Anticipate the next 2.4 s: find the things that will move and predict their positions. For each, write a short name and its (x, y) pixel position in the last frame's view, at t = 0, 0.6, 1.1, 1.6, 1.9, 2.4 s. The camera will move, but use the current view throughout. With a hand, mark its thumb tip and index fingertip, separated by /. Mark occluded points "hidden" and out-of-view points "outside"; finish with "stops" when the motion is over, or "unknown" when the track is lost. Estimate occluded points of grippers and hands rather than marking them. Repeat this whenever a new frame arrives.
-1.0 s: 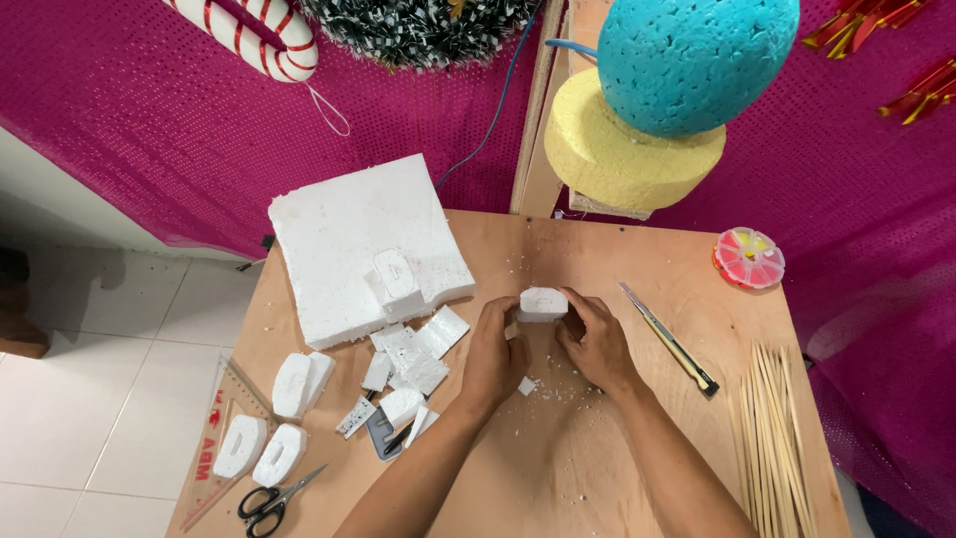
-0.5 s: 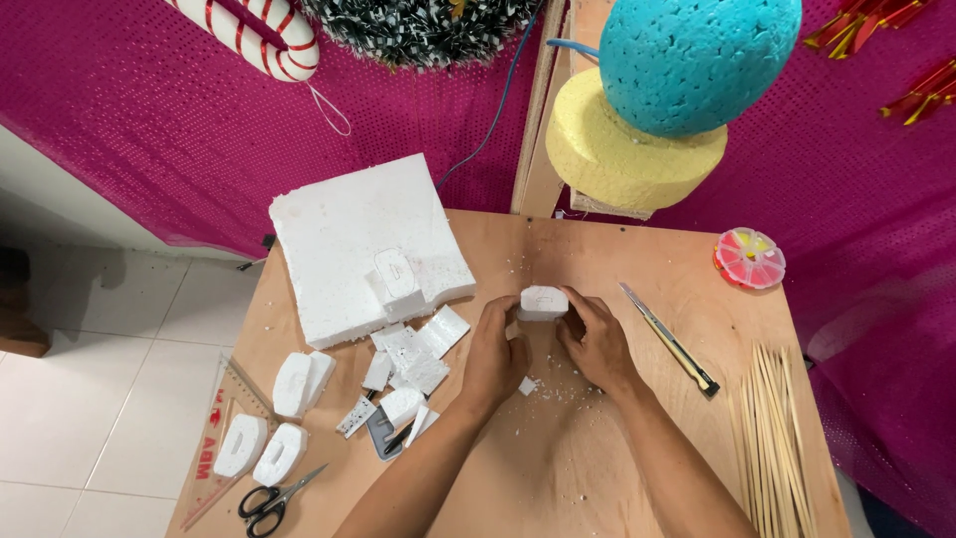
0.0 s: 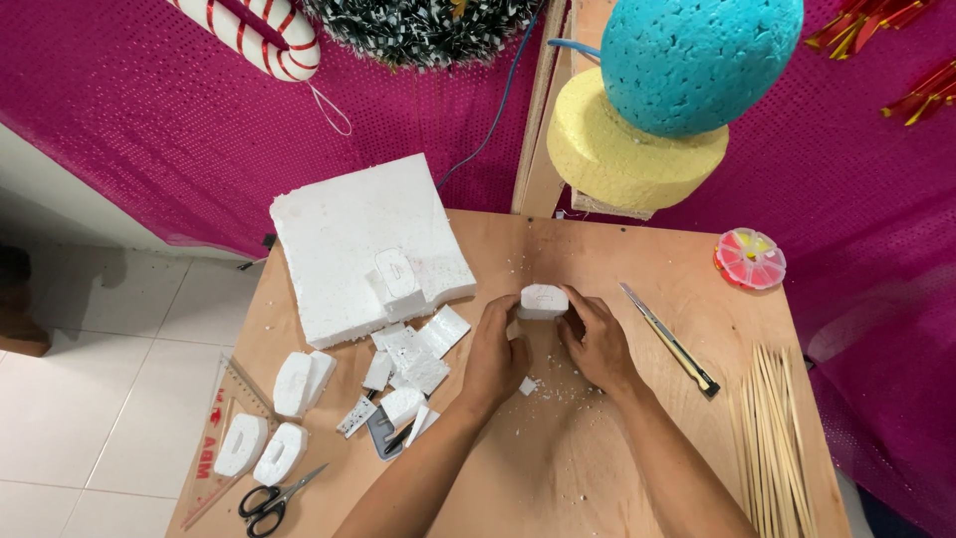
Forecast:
small rounded white foam block: (542, 300) (542, 296) (570, 278) (623, 321) (566, 387) (545, 405)
left hand: (515, 342)/(519, 300) (518, 340)/(519, 293) (509, 337)/(508, 291) (521, 374)/(540, 355) (524, 417)/(524, 376) (536, 446)/(529, 380)
right hand: (561, 322)/(561, 284) (560, 319)/(564, 283) (580, 304)/(597, 280) (619, 351)/(650, 334) (567, 412)/(601, 392) (536, 430)/(568, 418)

